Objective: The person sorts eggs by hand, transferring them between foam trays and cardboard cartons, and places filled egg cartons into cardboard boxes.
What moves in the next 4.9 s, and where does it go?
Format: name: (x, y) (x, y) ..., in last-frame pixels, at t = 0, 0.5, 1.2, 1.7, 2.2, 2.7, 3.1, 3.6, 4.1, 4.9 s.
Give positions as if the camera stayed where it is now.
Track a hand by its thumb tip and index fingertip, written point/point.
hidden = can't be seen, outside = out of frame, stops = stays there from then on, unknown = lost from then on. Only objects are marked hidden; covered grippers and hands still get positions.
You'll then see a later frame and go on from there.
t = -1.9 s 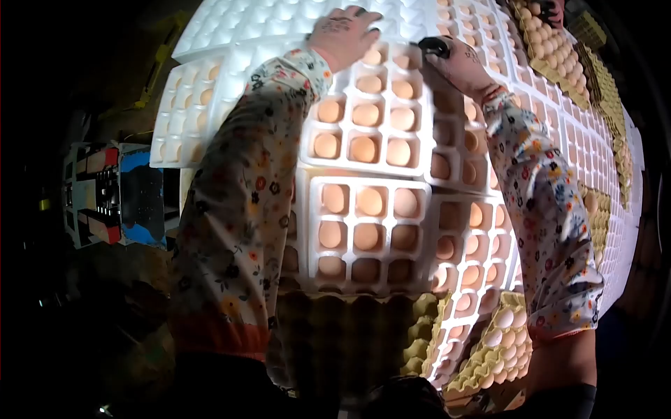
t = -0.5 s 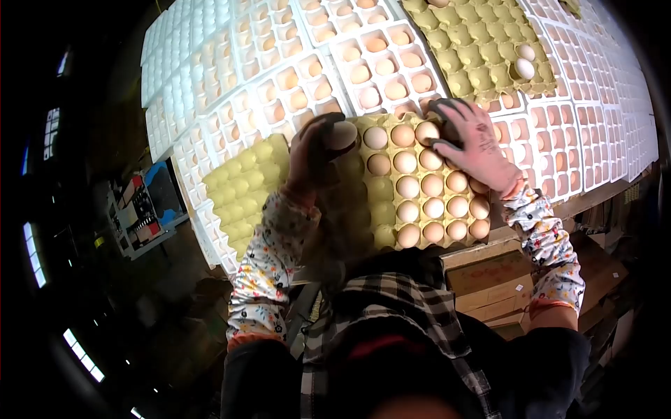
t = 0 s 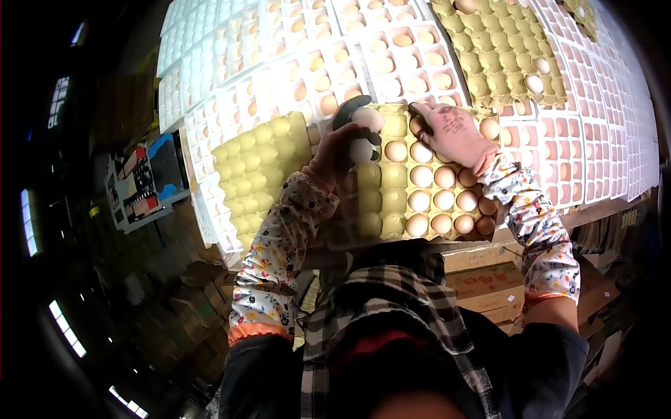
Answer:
handful of pale eggs: (365, 133) (342, 159) (193, 76) hidden hidden hidden hidden hidden hidden hidden
handful of brown eggs: (421, 127) (421, 139) (193, 75) hidden hidden hidden hidden hidden hidden hidden
handful of pale eggs: hidden hidden hidden hidden hidden (441, 125) (445, 152) (416, 160) (415, 187) (164, 82)
large light brown egg: hidden hidden hidden hidden hidden (498, 154) (498, 155) (520, 84) stops
handful of brown eggs: hidden hidden hidden hidden hidden (533, 156) (529, 160) (525, 165) (484, 160) (246, 59)
left hand: (370, 127)/(377, 111) (322, 132)/(354, 137) (187, 85)/(194, 69) (183, 88)/(179, 81) (341, 185)/(346, 165) (445, 118)/(449, 113) (446, 154)/(444, 132) (424, 186)/(423, 169) (410, 167)/(423, 174) (165, 82)/(168, 80)
right hand: (423, 125)/(417, 104) (429, 164)/(426, 136) (199, 73)/(194, 65) (215, 43)/(216, 38) (467, 197)/(477, 172) (536, 134)/(524, 126) (514, 165)/(504, 142) (515, 145)/(516, 117) (494, 167)/(492, 143) (239, 56)/(249, 50)

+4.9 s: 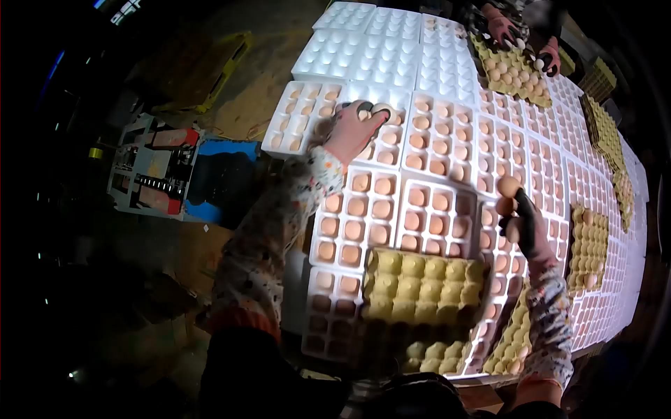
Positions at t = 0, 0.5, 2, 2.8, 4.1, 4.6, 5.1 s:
handful of brown eggs: (511, 205) (413, 79) hidden hidden hidden hidden hidden
handful of brown eggs: hidden hidden (563, 367) hidden (465, 84) hidden hidden
left hand: (386, 119)/(373, 113) (373, 55)/(373, 53) (542, 354)/(541, 347) (532, 350)/(531, 338) (443, 66)/(434, 58) (427, 113)/(428, 107) (507, 385)/(521, 368)
right hand: (517, 204)/(508, 194) (396, 73)/(394, 68) (568, 364)/(565, 356) (552, 344)/(559, 329) (462, 84)/(457, 75) (485, 121)/(483, 111) (537, 383)/(556, 367)

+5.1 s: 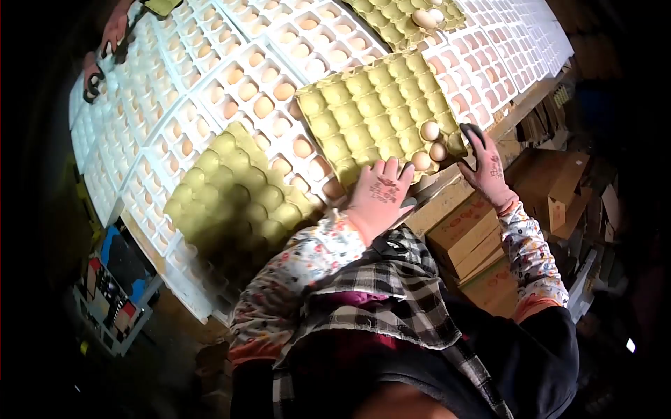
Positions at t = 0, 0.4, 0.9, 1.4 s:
pair of brown eggs: (426, 146) (434, 144) (352, 187) (111, 232)
pair of brown eggs: (447, 148) (478, 125) (436, 126) (193, 137)
left hand: (402, 199)/(400, 166) (424, 157)/(408, 143) (316, 173)/(335, 152) (100, 226)/(98, 212)
right hand: (457, 166)/(460, 130) (469, 115)/(461, 108) (431, 133)/(426, 113) (186, 130)/(183, 128)

